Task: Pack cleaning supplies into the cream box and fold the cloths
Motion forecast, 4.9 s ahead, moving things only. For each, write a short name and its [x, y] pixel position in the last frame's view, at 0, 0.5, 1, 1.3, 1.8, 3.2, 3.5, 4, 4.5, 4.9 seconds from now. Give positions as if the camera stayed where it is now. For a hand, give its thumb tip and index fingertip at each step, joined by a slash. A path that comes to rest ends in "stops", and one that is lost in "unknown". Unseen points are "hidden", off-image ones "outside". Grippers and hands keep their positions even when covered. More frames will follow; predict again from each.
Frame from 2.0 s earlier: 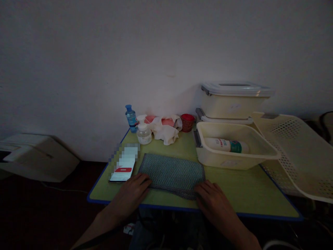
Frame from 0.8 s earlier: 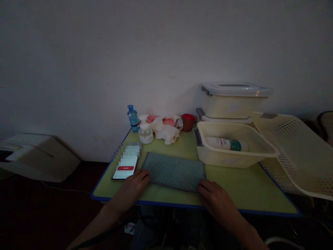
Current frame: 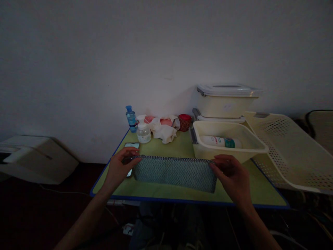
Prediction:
teal woven cleaning cloth: [175, 172] [175, 170] [175, 170] [176, 170] [178, 172] [172, 179] [171, 179] [168, 167] stops
smartphone with lit screen: [129, 157] [129, 157] [129, 157] [129, 157] [129, 157] [129, 157] [129, 157] [129, 157] [127, 155] [126, 150]
left hand: [141, 157]/[138, 151] [139, 158]/[137, 155] [140, 159]/[136, 156] [142, 161]/[139, 160] [141, 157]/[140, 157] [166, 187]/[167, 169] [163, 187]/[165, 169] [160, 167]/[158, 152] [135, 160]/[127, 144] [130, 155]/[124, 140]
right hand: [210, 163]/[214, 158] [211, 161]/[215, 160] [212, 161]/[217, 160] [215, 162]/[218, 158] [213, 161]/[218, 158] [177, 184]/[178, 168] [179, 184]/[180, 167] [176, 169]/[179, 157] stops

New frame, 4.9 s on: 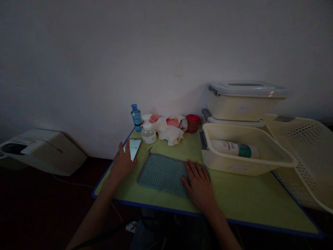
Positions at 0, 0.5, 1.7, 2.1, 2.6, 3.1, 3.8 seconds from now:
teal woven cleaning cloth: [172, 174] [172, 174] [175, 177] [170, 174] [170, 164] [167, 166] [167, 166]
left hand: [134, 156]/[128, 140] [172, 178]/[174, 163] [171, 183]/[173, 165] [171, 180]/[169, 163] [184, 170]/[178, 155] [161, 177]/[161, 162] [160, 183]/[159, 163]
right hand: [182, 176]/[185, 163] [182, 176]/[184, 162] [202, 190]/[203, 173] [200, 178]/[194, 172] [193, 166]/[184, 155] [177, 173]/[168, 167] [164, 183]/[163, 183]

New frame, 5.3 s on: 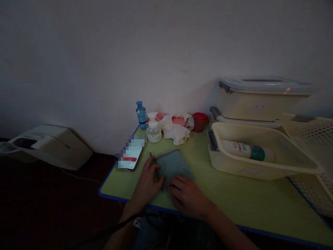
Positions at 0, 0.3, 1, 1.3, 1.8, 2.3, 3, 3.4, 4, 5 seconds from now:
teal woven cleaning cloth: [174, 167] [174, 168] [175, 169] [174, 167] [172, 169] [170, 169] [171, 169] [175, 164] [185, 157] [188, 156]
left hand: [161, 175]/[160, 168] [160, 169]/[161, 165] [184, 178]/[186, 160] [181, 176]/[185, 160] [185, 179]/[184, 158] [182, 179]/[176, 160] [179, 181]/[180, 161] [187, 176]/[182, 158] [192, 172]/[186, 160] [175, 175]/[175, 174]
right hand: [173, 195]/[169, 193] [172, 195]/[169, 194] [175, 199]/[175, 200] [173, 185]/[165, 181] [168, 167]/[166, 154] [168, 165]/[166, 153] [170, 167]/[173, 152] [178, 165]/[178, 153] [188, 158]/[185, 158] [180, 167]/[179, 166]

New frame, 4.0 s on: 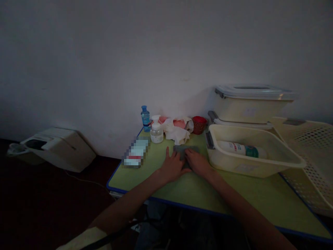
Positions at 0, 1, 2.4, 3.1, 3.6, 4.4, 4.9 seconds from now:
left hand: [191, 168]/[186, 159] [176, 172]/[176, 171] [180, 165]/[180, 164] [180, 164]/[184, 163] [181, 165]/[182, 164] [177, 164]/[178, 161] [177, 165]/[179, 166]
right hand: [187, 157]/[185, 157] [181, 165]/[180, 164] [183, 160]/[182, 163] [187, 157]/[184, 158] [187, 159]/[183, 158] [184, 167]/[181, 166] [183, 169]/[181, 169]

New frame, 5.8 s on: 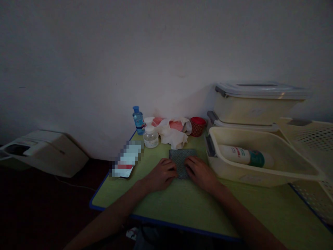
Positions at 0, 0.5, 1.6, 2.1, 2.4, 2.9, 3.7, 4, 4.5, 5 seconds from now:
teal woven cleaning cloth: [183, 162] [180, 170] [177, 172] [176, 170] stops
left hand: [174, 175]/[177, 178] [163, 169]/[166, 173] [164, 168]/[171, 168] [165, 175]/[172, 166] [174, 186]/[176, 176] [171, 176]/[172, 177] [171, 183]/[175, 180] [168, 181]/[172, 178] [168, 163]/[164, 169] [166, 160]/[163, 165]
right hand: [187, 167]/[185, 168] [183, 173]/[181, 174] [190, 180]/[179, 179] [182, 179]/[176, 178] [181, 178]/[177, 177] [191, 181]/[181, 177] [187, 183]/[179, 179] [193, 173]/[185, 171] [186, 165]/[186, 162] [183, 165]/[189, 171]

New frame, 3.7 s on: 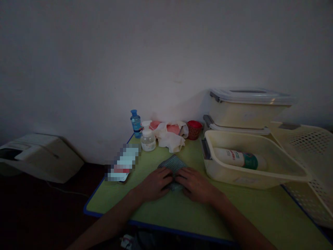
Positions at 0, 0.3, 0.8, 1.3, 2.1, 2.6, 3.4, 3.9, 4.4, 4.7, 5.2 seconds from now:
left hand: [168, 186]/[172, 184] [164, 184]/[169, 181] [164, 166]/[161, 172] [163, 163]/[160, 168] [163, 162]/[161, 164] [163, 162]/[162, 161] [161, 163]/[161, 160] [159, 163]/[162, 162] [161, 165]/[167, 164] [161, 169]/[170, 167] [160, 169]/[170, 165]
right hand: [183, 186]/[176, 183] [190, 176]/[181, 174] [183, 168]/[182, 165] [180, 167]/[186, 174] [183, 163]/[184, 167] [183, 165]/[183, 165] [184, 164]/[183, 161] [184, 164]/[180, 161] [183, 165]/[178, 164] [180, 168]/[173, 168] [180, 170]/[170, 164]

